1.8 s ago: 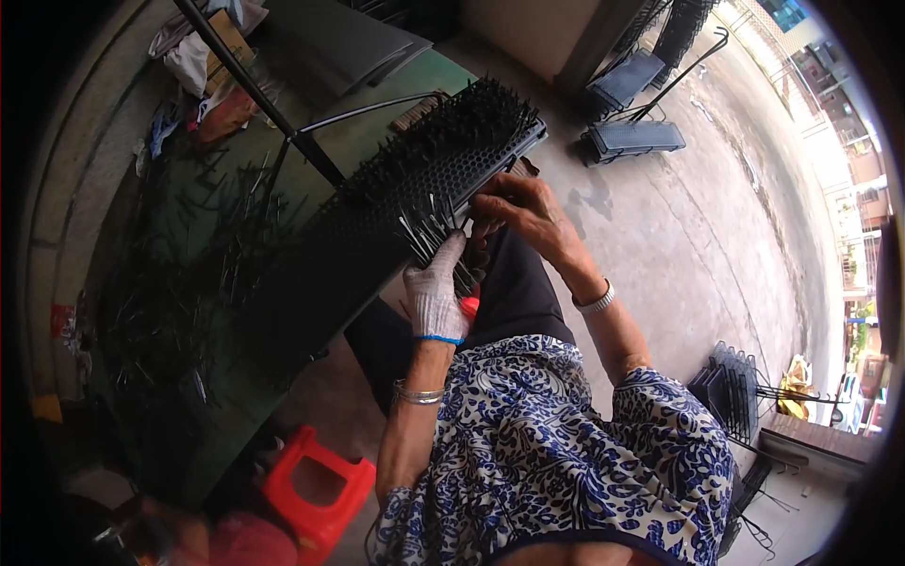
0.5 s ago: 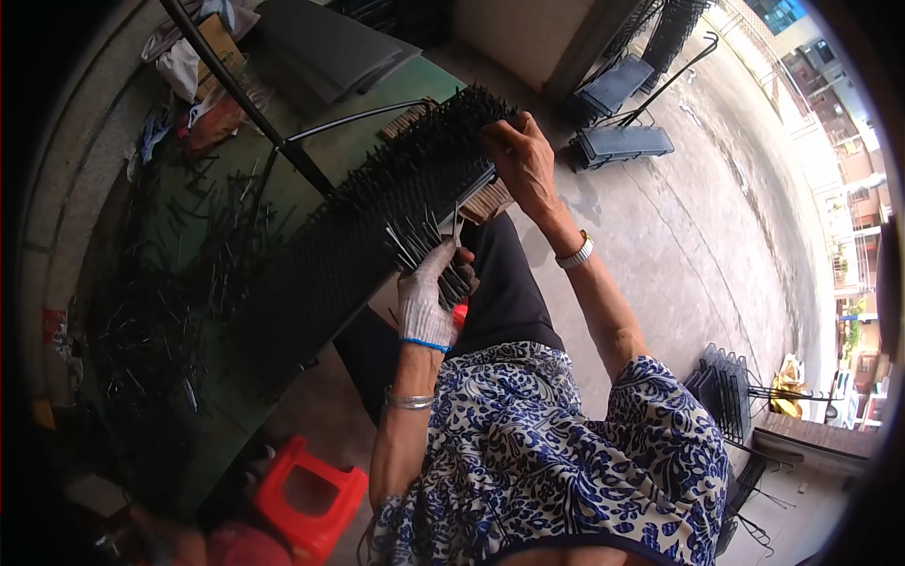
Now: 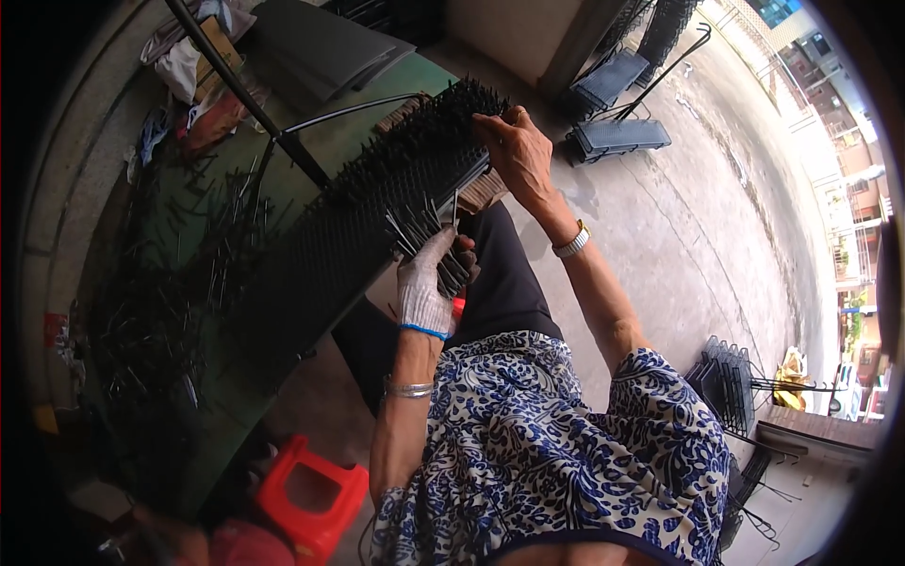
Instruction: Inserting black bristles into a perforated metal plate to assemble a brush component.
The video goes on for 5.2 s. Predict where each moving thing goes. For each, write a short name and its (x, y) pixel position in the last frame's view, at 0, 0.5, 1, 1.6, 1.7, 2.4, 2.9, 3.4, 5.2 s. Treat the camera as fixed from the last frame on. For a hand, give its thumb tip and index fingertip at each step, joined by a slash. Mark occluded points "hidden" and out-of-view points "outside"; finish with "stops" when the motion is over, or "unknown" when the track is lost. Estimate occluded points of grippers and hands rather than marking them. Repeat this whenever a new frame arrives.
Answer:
bundle of black bristles: (431, 248) (431, 247) (418, 257) (421, 247) (422, 246) (417, 253) (419, 256) (410, 252) (411, 257)
left hand: (443, 226)/(457, 234) (447, 228)/(453, 227) (430, 237)/(436, 237) (440, 233)/(450, 237) (441, 235)/(450, 238) (442, 243)/(447, 238) (443, 244)/(445, 236) (430, 244)/(434, 240) (425, 248)/(429, 244)
right hand: (481, 133)/(478, 119) (474, 194)/(468, 188) (504, 136)/(505, 132) (491, 147)/(495, 146) (464, 193)/(467, 199) (446, 207)/(442, 210) (449, 205)/(445, 209) (489, 129)/(488, 124) (453, 111)/(455, 108)

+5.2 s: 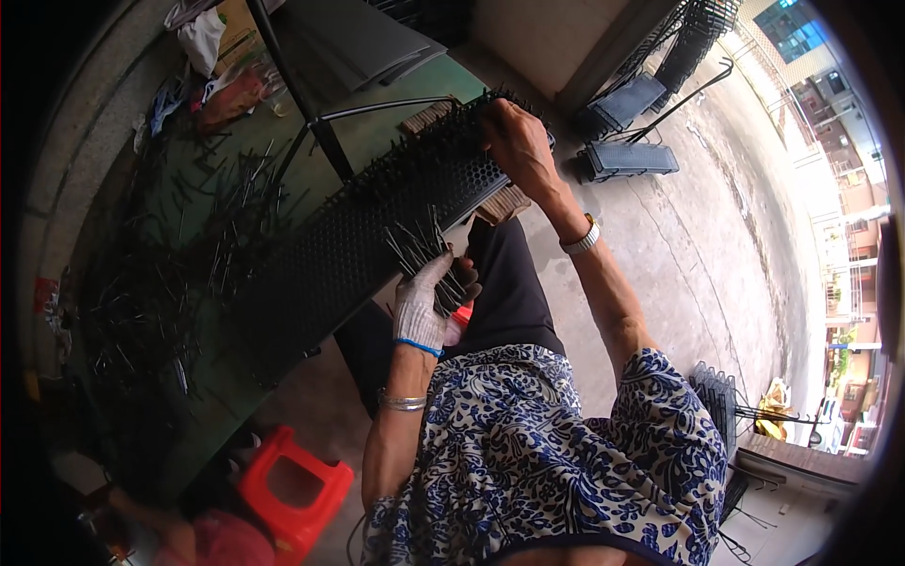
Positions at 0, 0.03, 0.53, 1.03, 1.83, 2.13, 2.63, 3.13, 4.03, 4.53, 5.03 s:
bundle of black bristles: (430, 260) (430, 260) (431, 261) (430, 260) (433, 260) (431, 260) (431, 263) (433, 263) (445, 258) (443, 257) (450, 253)
right hand: (487, 119)/(490, 116) (487, 119)/(490, 116) (487, 117)/(491, 115) (485, 114)/(490, 114) (492, 123)/(491, 121) (488, 124)/(485, 122) (486, 121)/(485, 119) (478, 137)/(482, 133) (505, 132)/(502, 127) (474, 191)/(471, 181) (487, 189)/(482, 198)

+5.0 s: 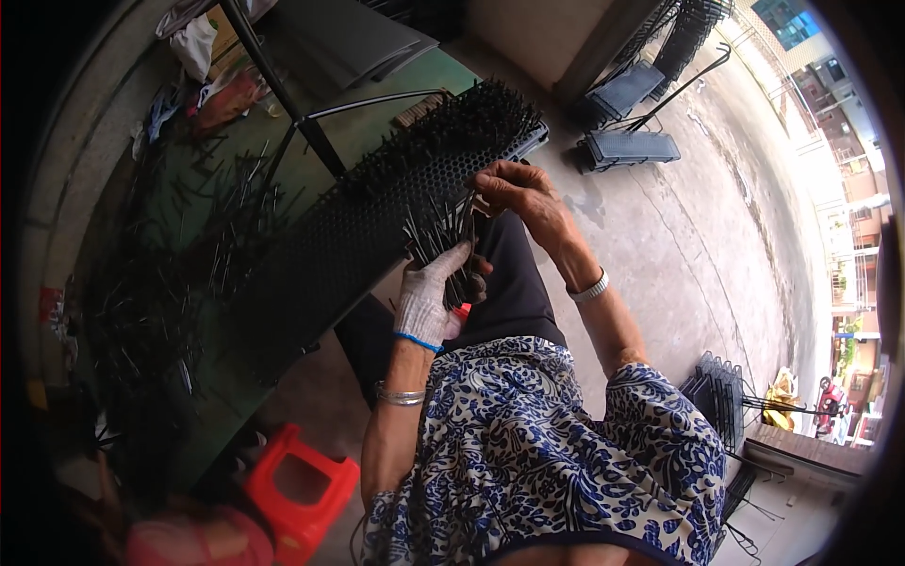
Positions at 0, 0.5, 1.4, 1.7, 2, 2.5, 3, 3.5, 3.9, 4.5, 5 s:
bundle of black bristles: (443, 246) (439, 250) (438, 251) (436, 250) (434, 249) (436, 251) (432, 253) (424, 258) (431, 251) stops
single black bristle: (468, 208) (519, 144) hidden hidden hidden hidden hidden hidden hidden hidden hidden
left hand: (464, 242)/(471, 241) (463, 243)/(467, 248) (463, 245)/(468, 250) (461, 242)/(468, 246) (461, 239)/(467, 238) (463, 244)/(464, 249) (461, 242)/(462, 245) (439, 239)/(445, 237) (449, 236)/(457, 237) (451, 237)/(458, 239) (446, 232)/(456, 231)
right hand: (478, 181)/(474, 190) (531, 128)/(526, 126) (501, 143)/(500, 134) (495, 147)/(502, 141) (476, 221)/(477, 221) (520, 135)/(526, 129) (475, 187)/(474, 180) (495, 128)/(497, 122) (483, 124)/(483, 116) (468, 136)/(472, 129) (454, 211)/(453, 211)

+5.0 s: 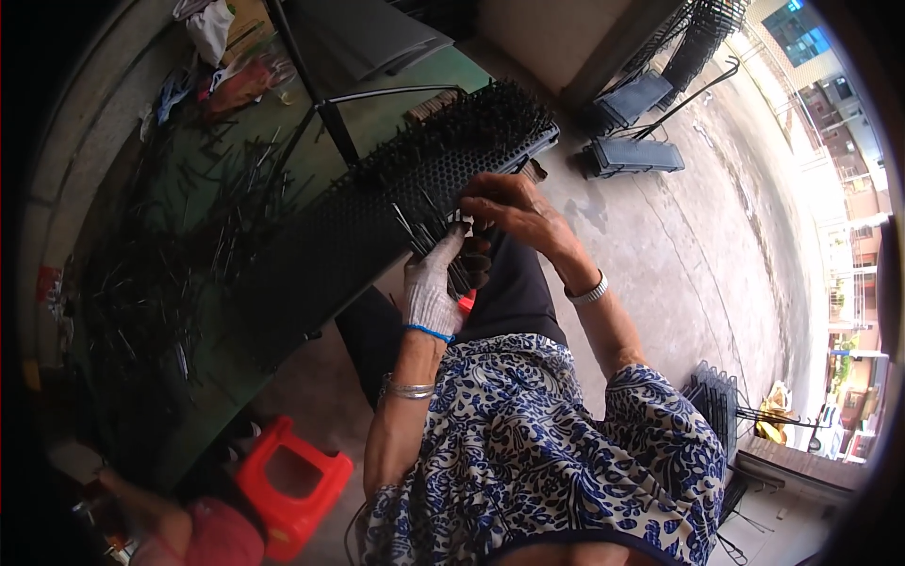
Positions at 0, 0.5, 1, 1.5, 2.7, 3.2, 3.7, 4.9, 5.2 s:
bundle of black bristles: (434, 242) (433, 243) (433, 250) (438, 244) (459, 246) (435, 247) (436, 247) (447, 241) (424, 251)
single black bristle: (457, 224) (471, 210) (506, 136) (500, 140) hidden hidden hidden hidden hidden
single black bristle: hidden hidden hidden hidden hidden hidden hidden (454, 210) (526, 159)
left hand: (457, 225)/(465, 225) (456, 228)/(461, 225) (449, 231)/(453, 228) (455, 230)/(461, 229) (484, 243)/(485, 238) (460, 228)/(465, 226) (456, 232)/(461, 227) (473, 231)/(478, 229) (440, 230)/(446, 233)
right hand: (466, 205)/(464, 205) (497, 178)/(497, 173) (509, 127)/(512, 123) (505, 131)/(508, 128) (487, 195)/(483, 204) (526, 141)/(527, 136) (518, 138)/(516, 136) (480, 198)/(482, 190) (537, 148)/(541, 144)

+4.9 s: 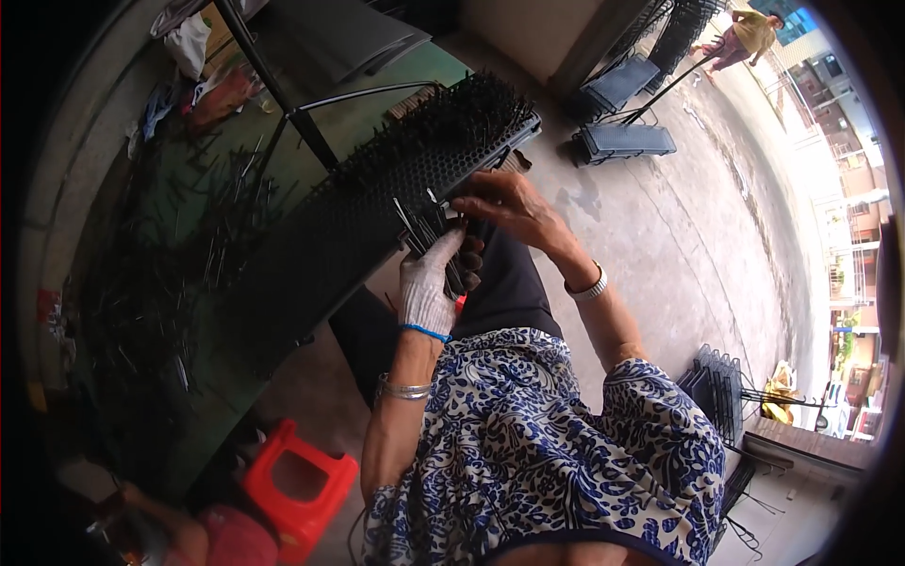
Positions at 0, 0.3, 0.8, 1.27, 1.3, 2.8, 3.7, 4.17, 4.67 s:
bundle of black bristles: (431, 238) (411, 249) (419, 246) stops
single black bristle: (437, 207) (508, 150) hidden hidden hidden hidden hidden hidden hidden
single black bristle: hidden hidden hidden hidden hidden (440, 211) (482, 130) (473, 136) hidden
left hand: (457, 227)/(463, 224) (425, 228)/(432, 229) (436, 225)/(443, 231) (443, 223)/(452, 233) (444, 223)/(453, 232) (440, 233)/(434, 225) (435, 233)/(442, 227) (436, 231)/(442, 228) (434, 225)/(443, 225)
right hand: (463, 192)/(465, 184) (519, 139)/(523, 134) (490, 131)/(490, 125) (485, 128)/(486, 122) (484, 127)/(486, 122) (450, 185)/(444, 190) (484, 125)/(486, 120) (479, 132)/(479, 125) (457, 125)/(451, 115)

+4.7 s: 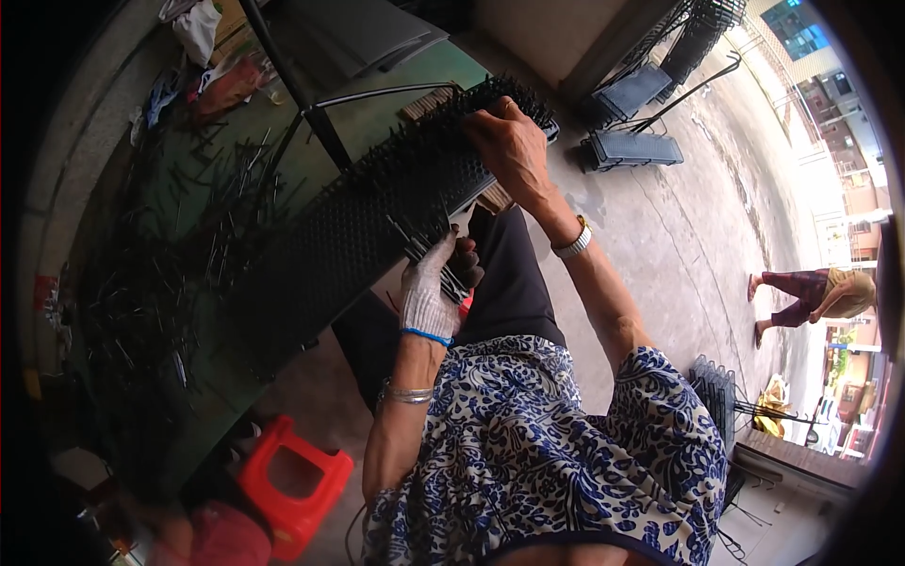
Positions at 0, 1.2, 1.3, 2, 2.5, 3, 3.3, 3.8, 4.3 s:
left hand: (446, 232)/(455, 232) (466, 234)/(468, 228) (464, 235)/(465, 230) (448, 236)/(455, 232) (453, 231)/(461, 229) (465, 234)/(470, 233) (468, 236)/(472, 233) (442, 237)/(448, 233) (450, 234)/(456, 231)
right hand: (474, 130)/(468, 119) (468, 204)/(464, 204) (481, 189)/(478, 191) (508, 137)/(509, 137) (480, 144)/(478, 124) (470, 207)/(469, 212) (476, 201)/(472, 203) (525, 144)/(528, 139) (514, 151)/(511, 142)

